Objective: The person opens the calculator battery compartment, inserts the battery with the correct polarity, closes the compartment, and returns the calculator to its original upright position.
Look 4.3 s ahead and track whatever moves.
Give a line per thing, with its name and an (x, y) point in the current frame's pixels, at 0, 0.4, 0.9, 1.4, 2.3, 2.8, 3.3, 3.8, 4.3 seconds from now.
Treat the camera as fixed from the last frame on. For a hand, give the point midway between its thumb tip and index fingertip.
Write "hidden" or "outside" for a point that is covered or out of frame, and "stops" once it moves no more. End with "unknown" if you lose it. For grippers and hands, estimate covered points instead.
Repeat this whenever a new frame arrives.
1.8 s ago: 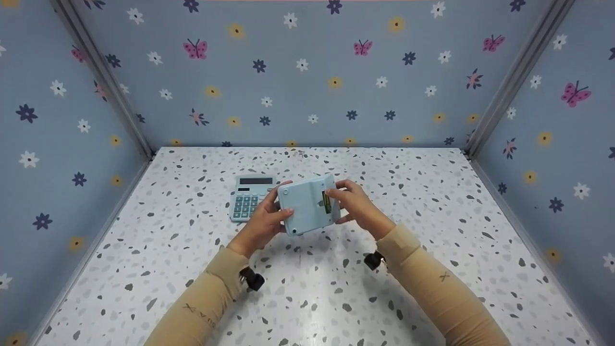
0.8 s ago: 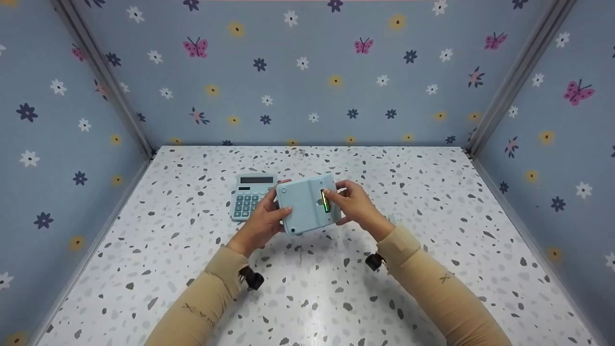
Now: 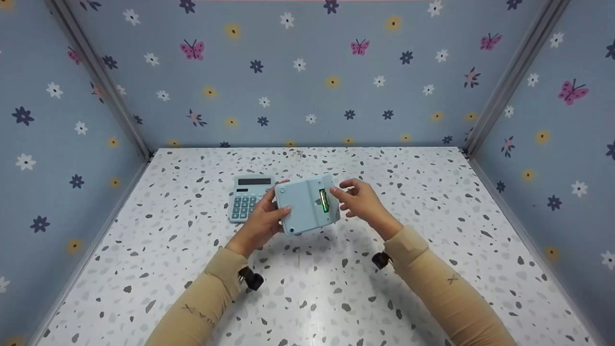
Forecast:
right hand: (327, 184) (334, 183) (343, 182) (349, 186) (365, 195) (373, 200) (380, 205) (383, 208) (382, 215)

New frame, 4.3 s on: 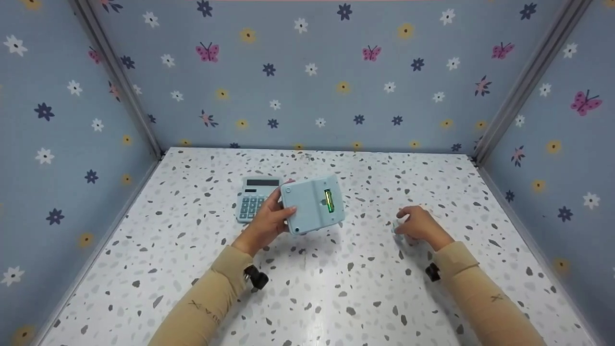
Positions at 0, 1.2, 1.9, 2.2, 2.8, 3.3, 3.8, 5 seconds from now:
small light blue battery cover: (398, 228) (395, 225) (395, 225) (394, 224) (390, 220) (386, 215) (381, 212) (370, 207)
right hand: (389, 220) (386, 223) (386, 221) (386, 219) (383, 216) (379, 210) (375, 206) (362, 202)

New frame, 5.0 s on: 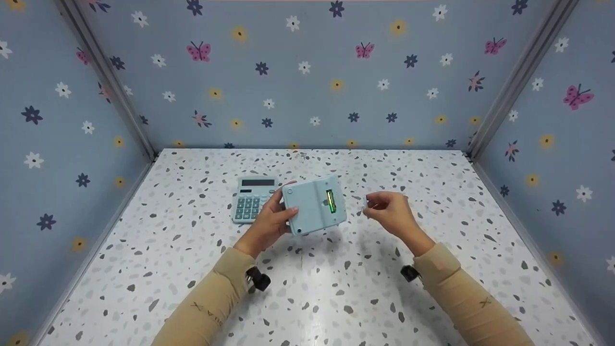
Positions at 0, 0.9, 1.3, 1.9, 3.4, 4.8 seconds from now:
light blue calculator: (314, 206) (319, 206) (321, 207) (323, 207) (323, 210) (326, 211)
small light blue battery cover: (365, 205) (355, 204) (351, 204) (346, 203) (342, 204) (341, 205)
left hand: (290, 191) (295, 191) (297, 191) (301, 192) (303, 195) (306, 198)
right hand: (357, 200) (347, 200) (344, 200) (338, 199) (336, 204) (339, 199)

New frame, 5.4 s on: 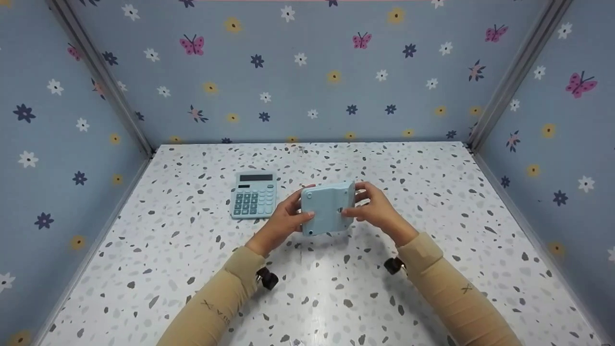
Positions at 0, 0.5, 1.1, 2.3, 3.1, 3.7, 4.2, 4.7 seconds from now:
light blue calculator: (327, 208) (327, 211) (327, 212) (333, 208) (338, 205) (335, 199) (333, 194) (330, 192)
left hand: (308, 195) (310, 198) (314, 202) (314, 209) (309, 210) (310, 210) (309, 205) (307, 202)
right hand: (339, 195) (341, 189) (342, 185) (348, 190) (355, 188) (349, 179) (346, 174) (342, 175)

